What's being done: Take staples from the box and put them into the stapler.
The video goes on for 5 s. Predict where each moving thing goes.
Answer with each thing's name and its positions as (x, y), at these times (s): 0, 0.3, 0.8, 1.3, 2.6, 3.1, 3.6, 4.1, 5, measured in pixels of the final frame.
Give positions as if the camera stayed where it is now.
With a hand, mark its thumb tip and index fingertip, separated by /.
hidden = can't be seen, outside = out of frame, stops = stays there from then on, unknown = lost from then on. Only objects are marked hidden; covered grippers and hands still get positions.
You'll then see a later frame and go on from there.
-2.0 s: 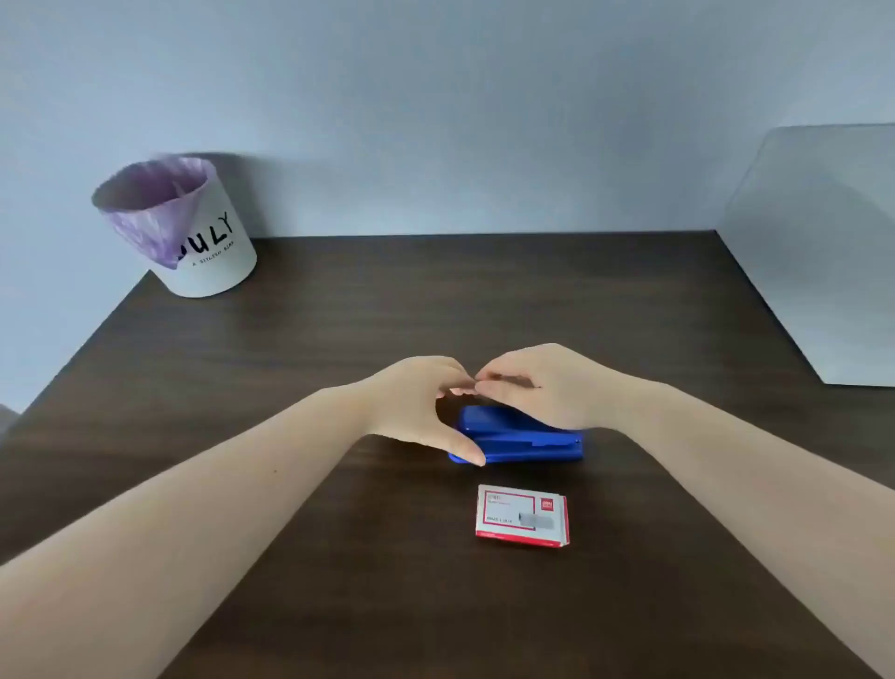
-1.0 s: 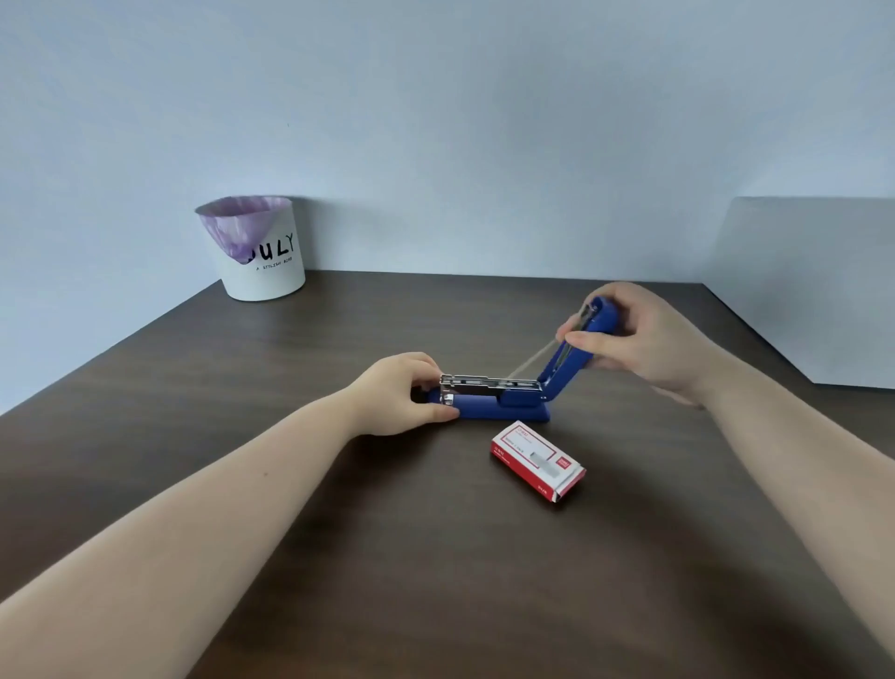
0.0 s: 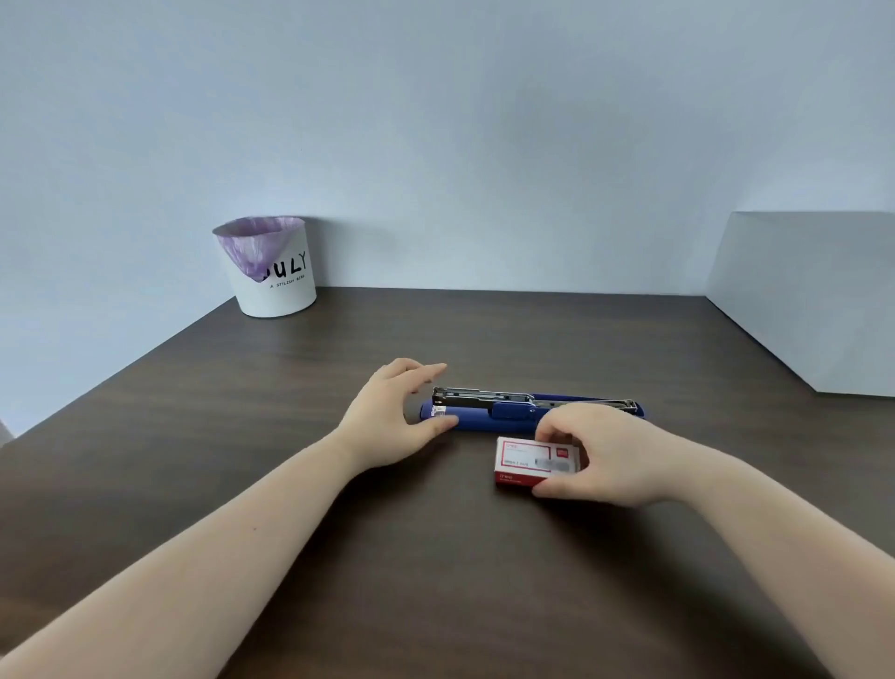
red and white staple box: (537, 462) (496, 433) (501, 451) (493, 433) (478, 458) (481, 471) stops
small silver strip of staples: hidden hidden hidden hidden (527, 476) (537, 407) (511, 391) (507, 386) (497, 398)
left hand: (455, 416)/(447, 368) (505, 467)/(501, 414) (500, 479)/(498, 430) (496, 470)/(490, 420) (485, 489)/(480, 442) (485, 499)/(483, 448) (418, 370)/(432, 367) (436, 390)/(441, 372) (441, 404)/(445, 380)
right hand: (528, 490)/(534, 452) (493, 455)/(487, 411) (520, 492)/(501, 422) (527, 481)/(509, 416) (535, 481)/(525, 475) (549, 420)/(544, 409) (528, 390)/(515, 389) (523, 382)/(507, 379) (514, 390)/(497, 393)

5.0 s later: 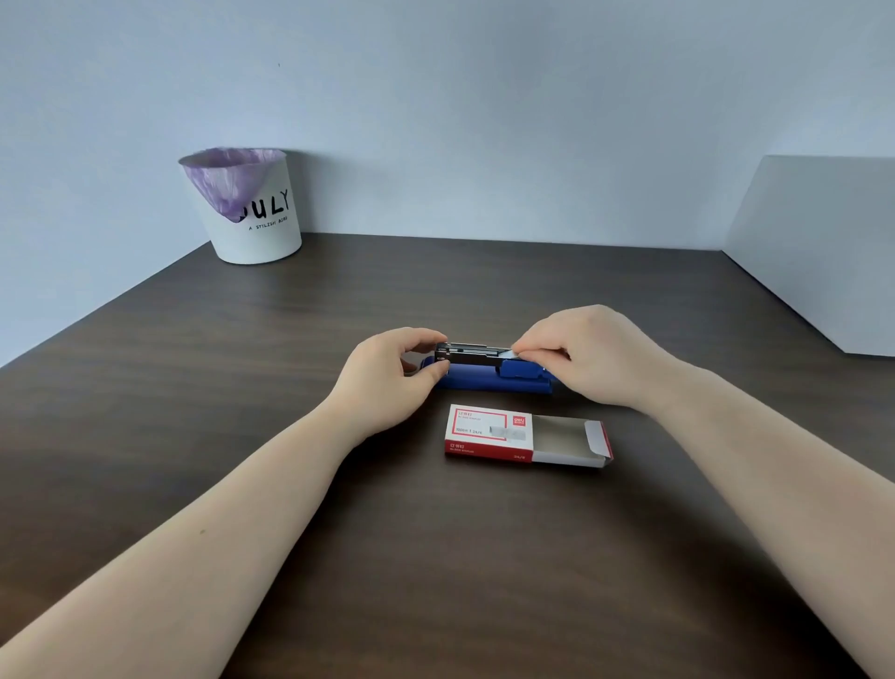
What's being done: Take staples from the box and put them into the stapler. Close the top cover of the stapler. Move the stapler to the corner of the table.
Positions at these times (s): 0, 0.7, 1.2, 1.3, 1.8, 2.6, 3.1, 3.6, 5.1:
blue stapler: (509, 370) (509, 370) (509, 370) (509, 370) (509, 370) (524, 365) (491, 362) stops
small silver strip of staples: (508, 354) (468, 349) hidden hidden hidden hidden hidden hidden hidden
left hand: (445, 361)/(448, 334) (444, 367)/(448, 335) (445, 366)/(449, 334) (445, 366)/(449, 334) (443, 369)/(450, 335) (440, 361)/(444, 338) (440, 367)/(446, 339) (431, 361)/(429, 355) (473, 460)/(475, 403)
right hand: (527, 346)/(507, 349) (489, 349)/(479, 358) (533, 352)/(531, 372) (527, 352)/(520, 368) (504, 355)/(481, 360) (601, 347)/(603, 318) (465, 343)/(445, 307) (500, 352)/(495, 332) (548, 393)/(537, 383)

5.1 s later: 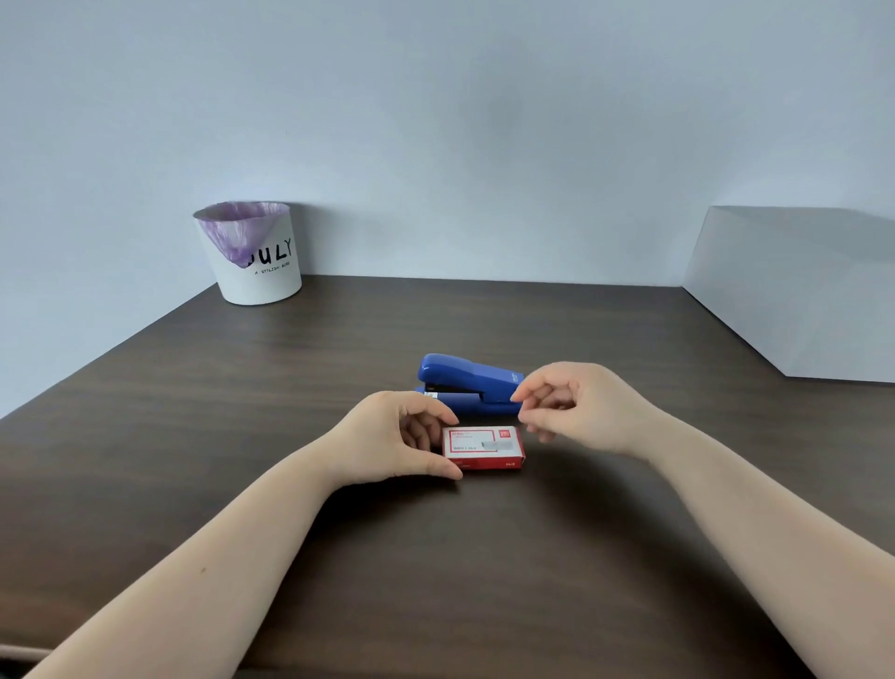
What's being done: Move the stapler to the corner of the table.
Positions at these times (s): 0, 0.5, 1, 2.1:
blue stapler: (473, 385) (472, 385) (552, 336) (680, 282)
left hand: (460, 475)/(461, 426) (403, 371)/(408, 383) (463, 323)/(458, 333) (580, 297)/(575, 304)
right hand: (525, 415)/(515, 406) (483, 388)/(488, 372) (562, 341)/(573, 339) (696, 291)/(699, 285)

